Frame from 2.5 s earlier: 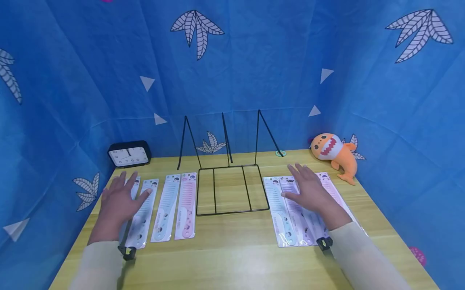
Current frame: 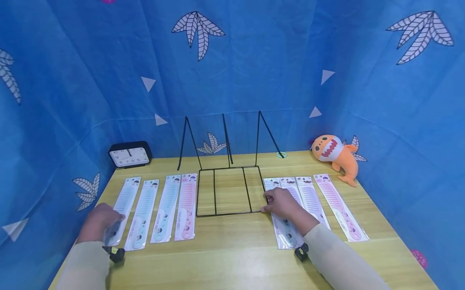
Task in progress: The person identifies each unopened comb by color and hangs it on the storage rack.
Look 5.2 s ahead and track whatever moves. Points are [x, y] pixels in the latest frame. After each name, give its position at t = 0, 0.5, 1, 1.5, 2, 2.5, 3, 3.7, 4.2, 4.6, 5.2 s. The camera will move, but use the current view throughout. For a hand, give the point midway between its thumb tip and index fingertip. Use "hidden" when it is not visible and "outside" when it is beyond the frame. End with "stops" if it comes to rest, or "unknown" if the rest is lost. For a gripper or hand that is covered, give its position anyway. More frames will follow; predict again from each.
packaged light blue comb: [124, 208] [121, 206] [118, 205] [116, 185] [115, 172] [158, 182] [177, 195] [185, 196] [189, 190] [189, 174] [190, 161]

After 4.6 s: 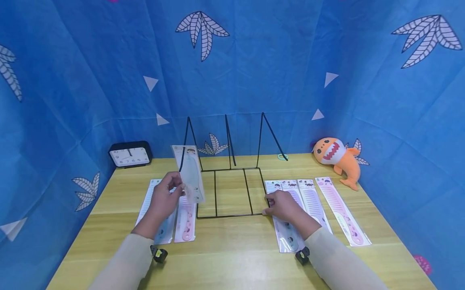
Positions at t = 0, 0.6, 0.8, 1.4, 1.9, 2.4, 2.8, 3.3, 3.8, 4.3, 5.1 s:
packaged light blue comb: [190, 175] [191, 161] [192, 156] [192, 150] stops
packaged light blue comb: [149, 198] [149, 198] [149, 198] [149, 198] [149, 198] [149, 198] [149, 198] [147, 211] [142, 212] stops
left hand: [186, 180] [188, 166] [188, 162] [187, 156] [189, 156] [187, 155] [167, 177] [145, 208] [139, 212] [139, 212] [139, 203]

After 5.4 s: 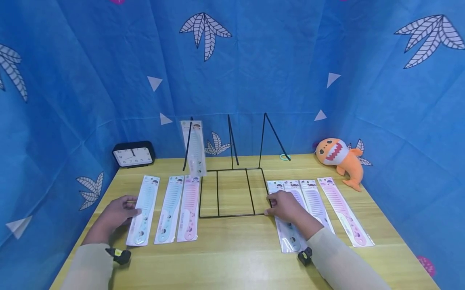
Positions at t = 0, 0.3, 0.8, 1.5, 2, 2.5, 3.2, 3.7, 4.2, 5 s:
packaged light blue comb: [144, 209] [143, 201] [149, 190] [186, 198] [190, 197] [192, 196] [192, 182] [195, 164] [194, 159] [194, 157]
left hand: [142, 204] [142, 198] [149, 191] [184, 198] [188, 198] [188, 198] [188, 185] [189, 169] [189, 163] [190, 160]

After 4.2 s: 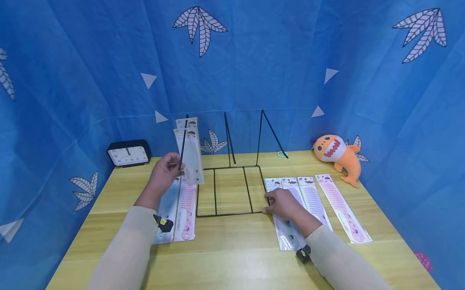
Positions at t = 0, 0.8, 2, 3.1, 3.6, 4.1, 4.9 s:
packaged light blue comb: [169, 207] [169, 207] [168, 206] [165, 206] [159, 207] [152, 198] [153, 182]
left hand: [186, 162] [186, 159] [168, 207] [161, 209] [155, 205] [145, 196] [156, 189]

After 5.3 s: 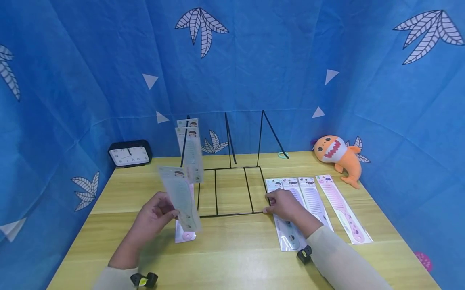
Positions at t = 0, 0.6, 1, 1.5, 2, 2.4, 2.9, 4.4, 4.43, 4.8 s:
packaged light blue comb: [181, 199] [189, 200] [186, 198] [188, 198] [189, 198] [189, 194] [190, 181] [191, 166] stops
left hand: [179, 203] [186, 204] [184, 202] [186, 201] [185, 203] [185, 198] [186, 187] [187, 173] [187, 173] [183, 176]

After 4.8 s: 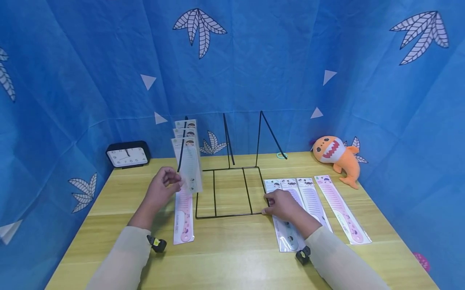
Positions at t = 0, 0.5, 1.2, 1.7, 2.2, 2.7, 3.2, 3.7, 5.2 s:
packaged pink comb: [184, 210] [184, 210] [175, 209] [166, 209] [163, 208] [157, 206] [149, 188] [154, 192] [230, 195]
left hand: [182, 177] [181, 197] [173, 204] [161, 205] [162, 205] [154, 199] [148, 189] [157, 196] [223, 200]

